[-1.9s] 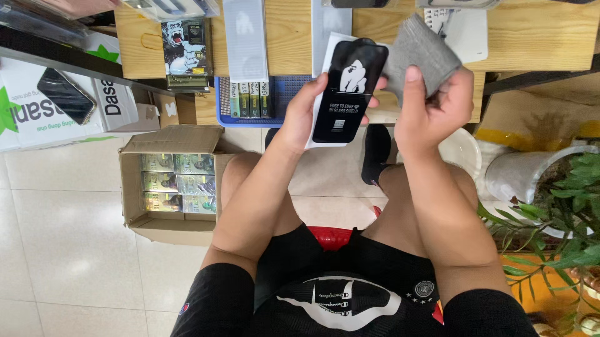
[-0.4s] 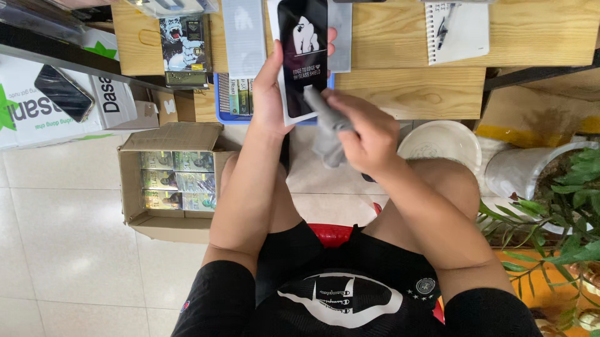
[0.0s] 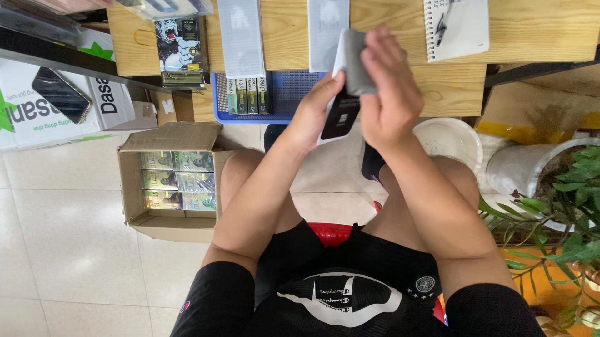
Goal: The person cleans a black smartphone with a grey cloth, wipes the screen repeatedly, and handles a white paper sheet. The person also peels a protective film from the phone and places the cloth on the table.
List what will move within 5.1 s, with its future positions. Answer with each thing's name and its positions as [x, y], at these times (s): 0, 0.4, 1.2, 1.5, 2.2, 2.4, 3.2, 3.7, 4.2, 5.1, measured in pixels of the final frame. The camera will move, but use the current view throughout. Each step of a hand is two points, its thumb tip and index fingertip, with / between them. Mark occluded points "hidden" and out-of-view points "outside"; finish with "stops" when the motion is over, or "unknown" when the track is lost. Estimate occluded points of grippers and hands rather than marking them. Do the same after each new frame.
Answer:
black screen protector with gorilla print: [344, 95] [339, 84] [340, 88] [338, 99] [321, 58] [308, 67] [325, 72] [339, 40] [305, 66] [278, 62]
grey cloth: [356, 62] [357, 52] [361, 50] [346, 58] [326, 88] [319, 102] [398, 47] [338, 75] [314, 103] [323, 134]
white paper sleeve: [336, 67] [319, 58] [326, 57] [321, 104] [293, 41] [276, 34] [301, 49] [310, 40] [268, 37] [234, 31]
left hand: [338, 72]/[362, 67] [323, 67]/[347, 61] [327, 71]/[348, 61] [338, 78]/[353, 66] [296, 59]/[325, 58] [281, 52]/[330, 39] [302, 59]/[339, 45] [317, 74]/[335, 62] [276, 56]/[324, 42] [242, 47]/[285, 20]
right hand: [378, 68]/[380, 44] [372, 67]/[360, 43] [378, 70]/[368, 37] [356, 79]/[340, 52] [317, 113]/[303, 86] [308, 127]/[292, 105] [396, 71]/[396, 44] [334, 103]/[321, 73] [306, 131]/[288, 113] [336, 138]/[323, 118]

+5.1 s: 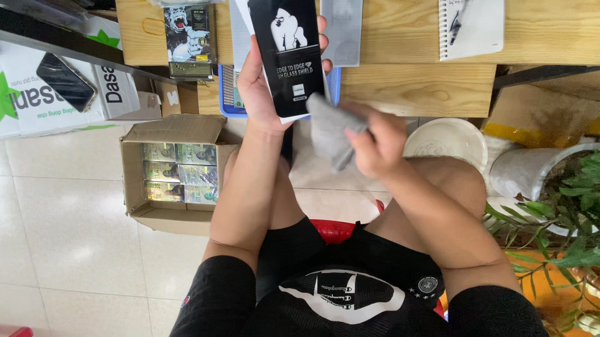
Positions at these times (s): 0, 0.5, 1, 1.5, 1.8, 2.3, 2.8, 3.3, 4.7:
black screen protector with gorilla print: [291, 54] [316, 66] [345, 74] [333, 77] [316, 52] [305, 51] [343, 111] [333, 54] [358, 86]
grey cloth: [333, 129] [407, 70] [415, 53] [354, 59] [327, 84] [354, 102] [371, 64] [340, 86] [390, 53]
white paper sleeve: [247, 21] [278, 32] [320, 49] [319, 48] [286, 30] [270, 27] [338, 52] [301, 36] [349, 53]
left hand: [255, 38]/[299, 11] [281, 48]/[337, 27] [317, 57]/[368, 43] [324, 60]/[352, 45] [289, 41]/[339, 26] [272, 36]/[311, 11] [341, 74]/[360, 60] [304, 56]/[347, 60] [348, 69]/[368, 62]
right hand: [346, 134]/[333, 113] [431, 52]/[418, 42] [438, 45]/[433, 60] [368, 75]/[356, 55] [331, 96]/[320, 84] [357, 96]/[352, 83] [371, 90]/[357, 64] [328, 111]/[309, 100] [409, 65]/[404, 37]

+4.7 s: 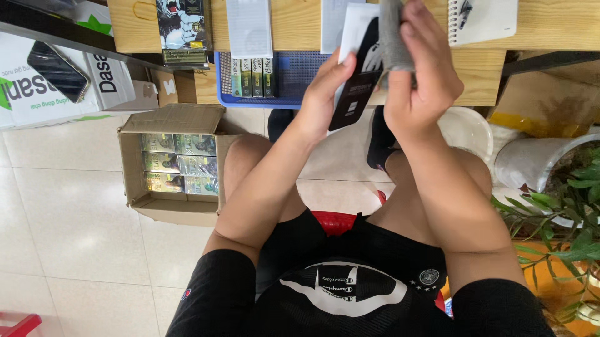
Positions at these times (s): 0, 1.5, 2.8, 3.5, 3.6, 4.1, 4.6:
black screen protector with gorilla print: [361, 75] [294, 51] [329, 66] [330, 64] [331, 63] [331, 57] [356, 73]
grey cloth: [396, 39] [374, 78] [406, 25] [410, 8] stops
white paper sleeve: [352, 39] [274, 97] [292, 32] [292, 29] [293, 28] [295, 22] [336, 28]
left hand: [350, 56]/[372, 49] [250, 25]/outside [293, 42]/[353, 20] [294, 42]/[356, 23] [295, 40]/[355, 22] [297, 33]/[355, 17] [336, 42]/[385, 40]
right hand: [416, 52]/[412, 21] [408, 62]/[404, 65] [425, 13]/outside [388, 13]/[384, 15] [387, 14]/[384, 18] [387, 5]/[395, 28] [432, 23]/outside

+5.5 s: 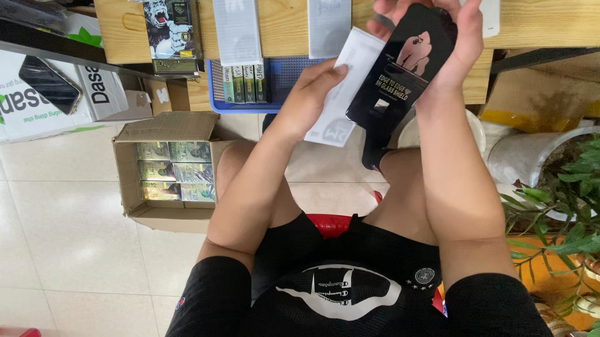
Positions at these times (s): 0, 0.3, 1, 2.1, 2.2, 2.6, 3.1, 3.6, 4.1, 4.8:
black screen protector with gorilla print: [401, 70] [388, 78] [379, 78] [392, 76] [411, 69] [454, 56] [447, 64] [398, 96] [392, 94] [445, 60]
white paper sleeve: [345, 88] [339, 78] [339, 76] [339, 75] [348, 66] [358, 85] [359, 95] [341, 79] [343, 77] [354, 78]
left hand: [347, 69]/[369, 67] [333, 56]/[329, 77] [346, 73]/[344, 62] [339, 59]/[340, 67] [341, 64]/[340, 70] [348, 83]/[346, 86] [351, 93]/[350, 97] [339, 69]/[339, 72] [343, 72]/[341, 78] [341, 78]/[345, 73]
right hand: [475, 3]/[407, 0] [435, 15]/[399, 6] [399, 25]/[383, 13] [416, 33]/[397, 7] [465, 20]/[420, 7] outside/[481, 6] [534, 8]/[462, 4] [404, 51]/[374, 32] [384, 49]/[367, 35] [520, 2]/[455, 9]

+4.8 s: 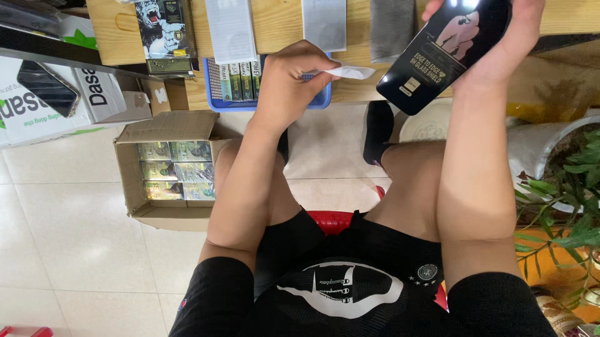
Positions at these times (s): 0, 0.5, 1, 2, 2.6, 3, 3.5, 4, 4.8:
black screen protector with gorilla print: [442, 51] [433, 54] [430, 64] [416, 52] [374, 38] [350, 29] hidden hidden hidden
white paper sleeve: [350, 73] [351, 82] [356, 96] [363, 116] [355, 103] [341, 86] [340, 82] [327, 36] [337, 42]
left hand: [336, 73]/[340, 68] [343, 79]/[344, 75] [349, 90]/[351, 88] [369, 86]/[358, 108] [346, 63]/[356, 77] [329, 49]/[337, 71] [328, 45]/[339, 64] [299, 37]/[276, 12] [322, 45]/[294, 50]
right hand: outside [517, 1]/outside [502, 15]/[438, 6] outside [402, 13]/[372, 20] [374, 38]/[361, 23] [353, 60]/[353, 39] [346, 54]/[367, 60] [340, 41]/[378, 44]

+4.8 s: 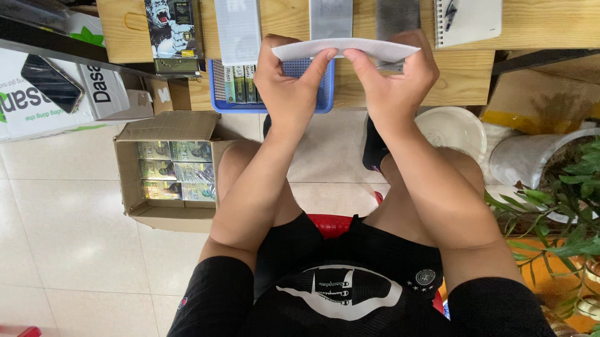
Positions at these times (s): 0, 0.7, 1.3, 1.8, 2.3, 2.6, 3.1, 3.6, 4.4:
white paper sleeve: [345, 48] [341, 31] [331, 37] [351, 38] [346, 40] [344, 28] [340, 29] [334, 48] [342, 8]
left hand: [331, 50]/[303, 54] [305, 38]/[299, 29] [293, 32]/[280, 10] [327, 45]/[303, 49] [328, 46]/[294, 44] [303, 33]/[297, 31] [287, 31]/[283, 32] [270, 42]/[279, 36] [305, 40]/[294, 16]
right hand: [348, 47]/[384, 51] [375, 34]/[376, 30] [345, 73]/[360, 23] [357, 43]/[394, 46] [358, 41]/[393, 44] [383, 30]/[386, 29] [381, 33]/[382, 33] [362, 53]/[363, 49] [364, 35]/[351, 24]

